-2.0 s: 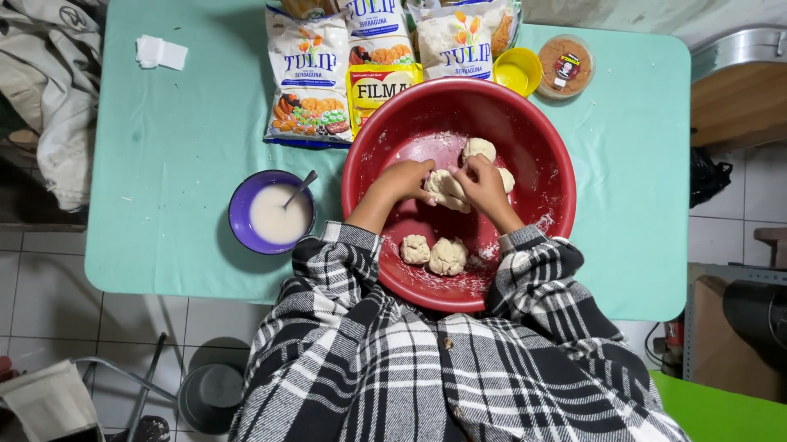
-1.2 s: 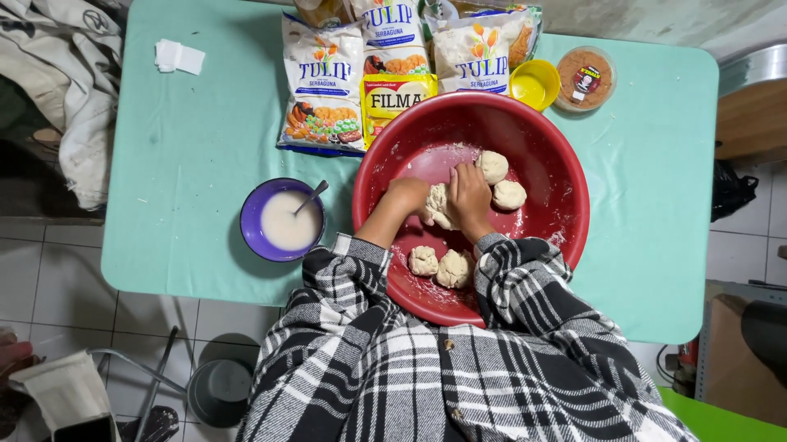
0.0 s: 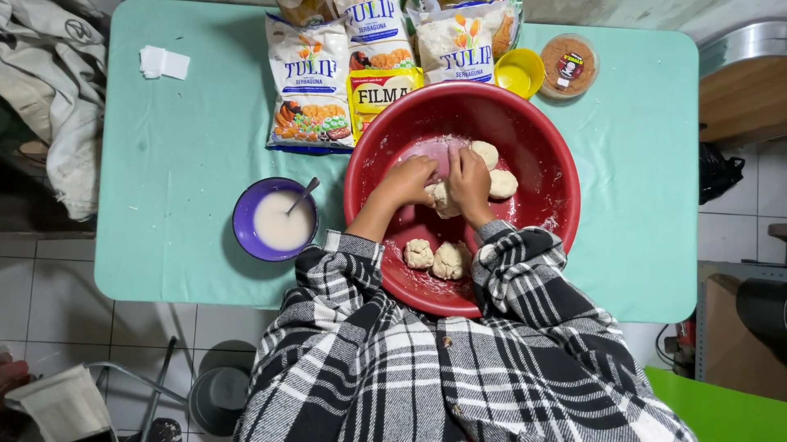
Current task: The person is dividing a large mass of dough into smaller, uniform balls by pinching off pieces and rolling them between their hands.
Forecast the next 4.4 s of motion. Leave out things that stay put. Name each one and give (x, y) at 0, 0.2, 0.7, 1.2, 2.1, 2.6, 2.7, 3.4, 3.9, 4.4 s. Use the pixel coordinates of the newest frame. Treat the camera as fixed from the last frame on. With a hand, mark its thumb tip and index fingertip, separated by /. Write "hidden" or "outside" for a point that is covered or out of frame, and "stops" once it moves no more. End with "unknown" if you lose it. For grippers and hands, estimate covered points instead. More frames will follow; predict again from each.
left hand: (432, 208)/(436, 172) (423, 217)/(413, 196) (438, 225)/(429, 215) (420, 231)/(419, 224) (419, 233)/(432, 223) (412, 245)/(438, 221) (411, 243)/(438, 223) (429, 221)/(432, 222) (429, 224)/(437, 220) (423, 213)/(421, 207)
right hand: (451, 148)/(454, 167) (432, 160)/(442, 175) (450, 150)/(453, 166) (457, 184)/(464, 177) (455, 238)/(447, 220) (469, 233)/(454, 220) (466, 236)/(452, 220) (460, 233)/(451, 224) (456, 228)/(447, 216) (445, 225)/(442, 214)

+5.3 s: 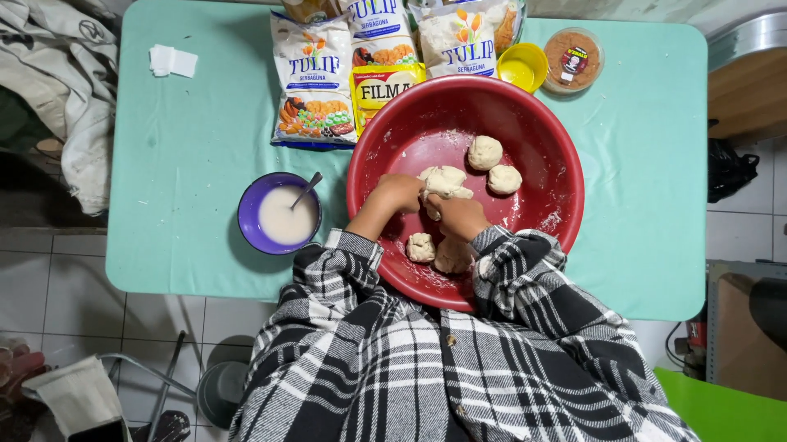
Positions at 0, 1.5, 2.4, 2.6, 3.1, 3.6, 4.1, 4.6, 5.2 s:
left hand: (413, 205)/(424, 197) (428, 196)/(438, 185) (435, 198)/(444, 186) (435, 197)/(443, 182) (427, 224)/(438, 219) (427, 224)/(439, 220) (420, 224)/(433, 217) (426, 223)/(432, 219) (415, 236)/(432, 216)
right hand: (445, 224)/(431, 201) (468, 204)/(461, 199) (489, 194)/(478, 193) (484, 211)/(472, 211) (479, 206)/(477, 204) (455, 229)/(454, 223) (454, 234)/(444, 215) (449, 235)/(442, 230) (463, 228)/(449, 223)

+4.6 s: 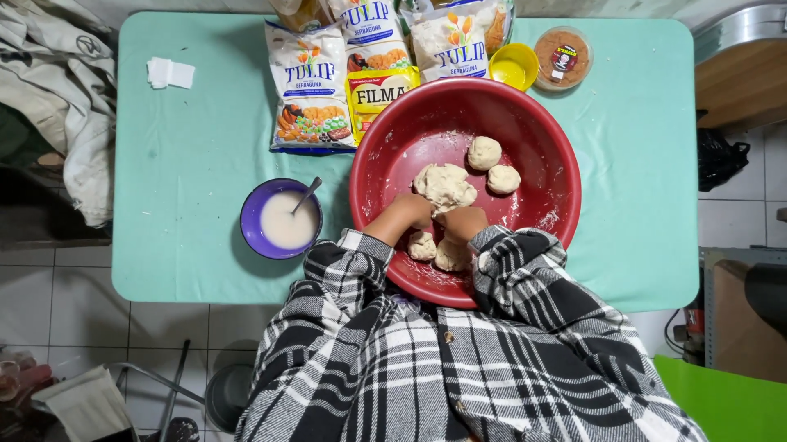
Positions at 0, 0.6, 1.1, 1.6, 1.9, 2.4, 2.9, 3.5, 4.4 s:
left hand: (425, 222)/(431, 217) (415, 234)/(431, 214) (426, 222)/(433, 218) (425, 219)/(432, 215) (429, 219)/(433, 218) (425, 203)/(430, 198) (418, 201)/(431, 194) (414, 191)/(422, 189) (429, 186)/(441, 182)
right hand: (449, 232)/(441, 228) (462, 224)/(448, 220) (450, 232)/(448, 221) (472, 227)/(463, 229) (464, 235)/(461, 223) (466, 221)/(459, 224) (436, 222)/(431, 202) (435, 226)/(426, 210) (448, 207)/(440, 190)

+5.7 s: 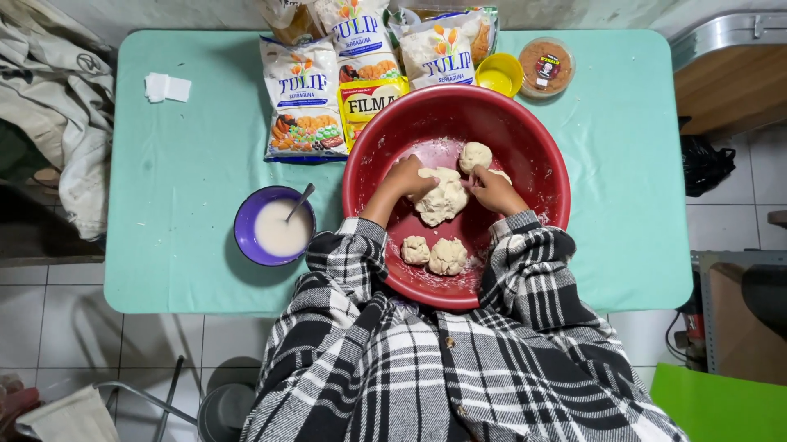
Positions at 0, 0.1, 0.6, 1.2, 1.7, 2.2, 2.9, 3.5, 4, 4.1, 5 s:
large lump of dough: (440, 196) (437, 200) (446, 197) (452, 190) (457, 205) (455, 205) (446, 210) (437, 181) (445, 186) (444, 186) (455, 208)
left hand: (438, 185)/(419, 167) (438, 193)/(418, 168) (453, 199)/(449, 162) (470, 183)/(457, 179) (471, 186)/(462, 176) (464, 179)/(451, 179) (456, 238)/(443, 196) (451, 201)/(429, 163) (456, 213)/(438, 169) (456, 211)/(438, 169) (453, 234)/(426, 213)
right hand: (470, 191)/(468, 186) (463, 181)/(465, 176) (455, 161)/(446, 171) (487, 135)/(460, 158) (508, 127)/(481, 145) (491, 136)/(476, 155) (502, 170)/(498, 182) (497, 140)/(498, 146) (483, 187)/(483, 201) (477, 169)/(481, 182) (450, 166)/(461, 172)

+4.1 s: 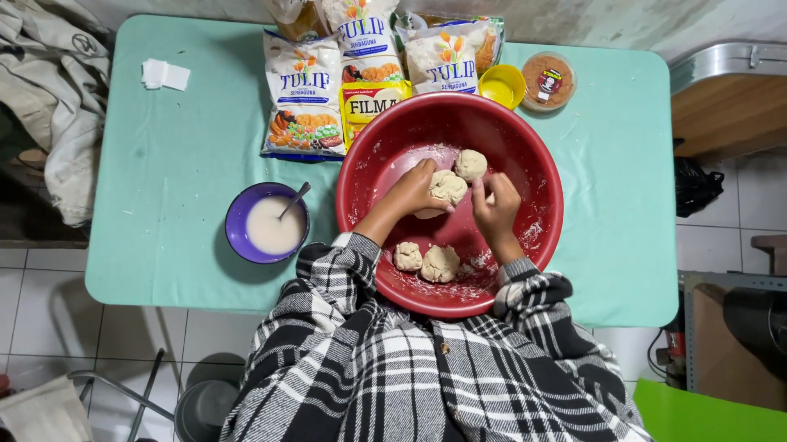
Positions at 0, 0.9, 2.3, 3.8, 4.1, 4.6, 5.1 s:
large lump of dough: (441, 193) (451, 215) (447, 207) (446, 211) (445, 215) (442, 223) (445, 226)
left hand: (452, 218)/(436, 175) (448, 241)/(421, 218) (461, 221)/(434, 202) (430, 218)/(443, 189) (430, 223)/(452, 183) (420, 241)/(410, 223) (438, 229)/(420, 234)
right hand: (475, 178)/(478, 191) (449, 172)/(459, 180) (456, 158)/(448, 175) (460, 159)/(453, 176) (447, 166)/(449, 177) (437, 182)/(448, 188) (429, 180)/(441, 200)

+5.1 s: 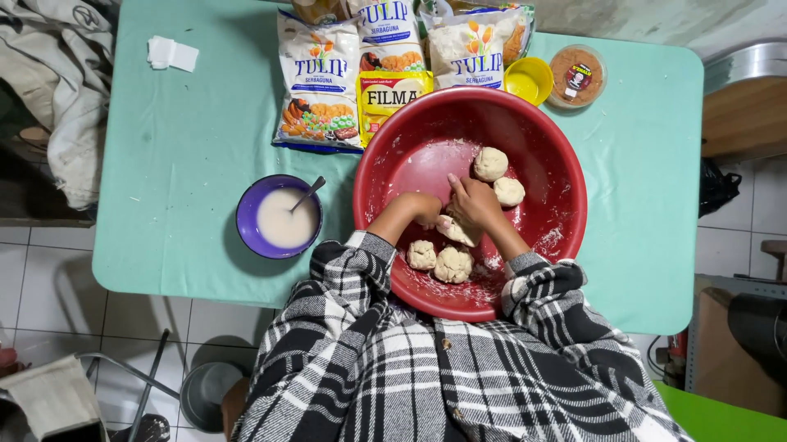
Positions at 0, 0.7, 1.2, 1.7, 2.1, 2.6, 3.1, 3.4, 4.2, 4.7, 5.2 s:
large lump of dough: (459, 225) (448, 220) (442, 220) (443, 218) (461, 200) (463, 201) (454, 217) (447, 219) (446, 211) (452, 207) (445, 208)
left hand: (450, 226)/(431, 230) (438, 193)/(436, 188) (423, 181)/(420, 171) (410, 170)/(400, 158) (419, 157)/(392, 146) (467, 210)/(448, 200) (441, 238)/(439, 205) (433, 239)/(423, 216) (438, 224)/(420, 215) (464, 200)/(444, 185) (443, 231)/(434, 205)
right hand: (446, 177)/(457, 197) (459, 169)/(463, 184) (431, 193)/(447, 199) (431, 180)/(446, 198) (475, 167)/(476, 176) (477, 177)/(470, 181) (451, 174)/(447, 187) (441, 181)/(449, 208) (438, 163)/(448, 186) (451, 166)/(457, 182) (440, 175)/(449, 187)

